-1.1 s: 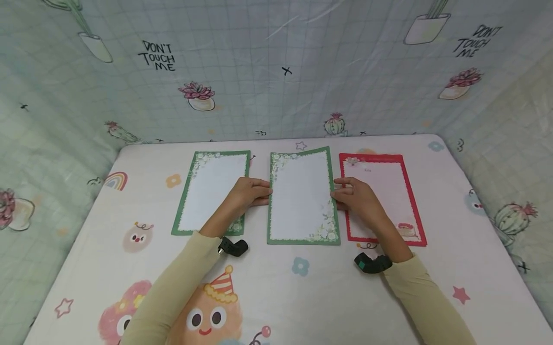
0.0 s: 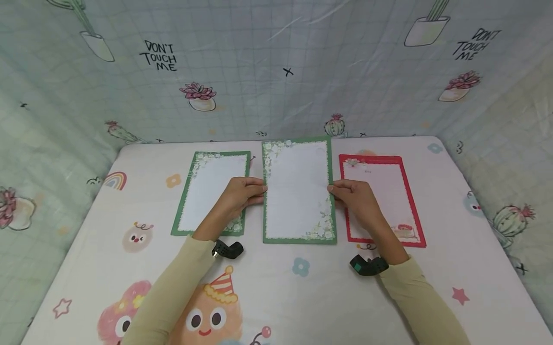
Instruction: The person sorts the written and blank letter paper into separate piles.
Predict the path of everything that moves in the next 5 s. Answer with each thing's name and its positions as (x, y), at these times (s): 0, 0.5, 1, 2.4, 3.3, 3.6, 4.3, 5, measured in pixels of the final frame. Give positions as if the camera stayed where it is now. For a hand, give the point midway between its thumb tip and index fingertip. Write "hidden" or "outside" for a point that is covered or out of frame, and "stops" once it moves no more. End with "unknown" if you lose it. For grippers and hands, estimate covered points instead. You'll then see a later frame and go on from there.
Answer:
green-bordered blank letter paper: (299, 191) (293, 191) (291, 192) (269, 195) (252, 197) (247, 197) (233, 202) (215, 199)
left hand: (263, 186) (258, 187) (258, 188) (236, 190) (219, 191) (212, 193) (201, 196) (182, 191)
right hand: (327, 188) (322, 187) (321, 187) (299, 194) (282, 196) (275, 196) (266, 201) (247, 199)

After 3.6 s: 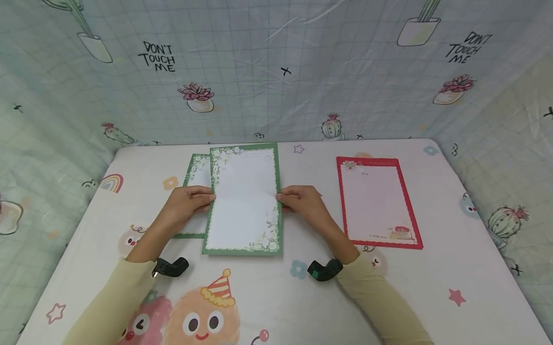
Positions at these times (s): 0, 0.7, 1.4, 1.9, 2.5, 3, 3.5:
green-bordered blank letter paper: (245, 198) (231, 203) (213, 200) (210, 198) (208, 195) stops
left hand: (210, 194) (198, 197) (180, 193) (176, 191) (177, 188) stops
right hand: (273, 197) (264, 202) (244, 200) (241, 198) (240, 195) stops

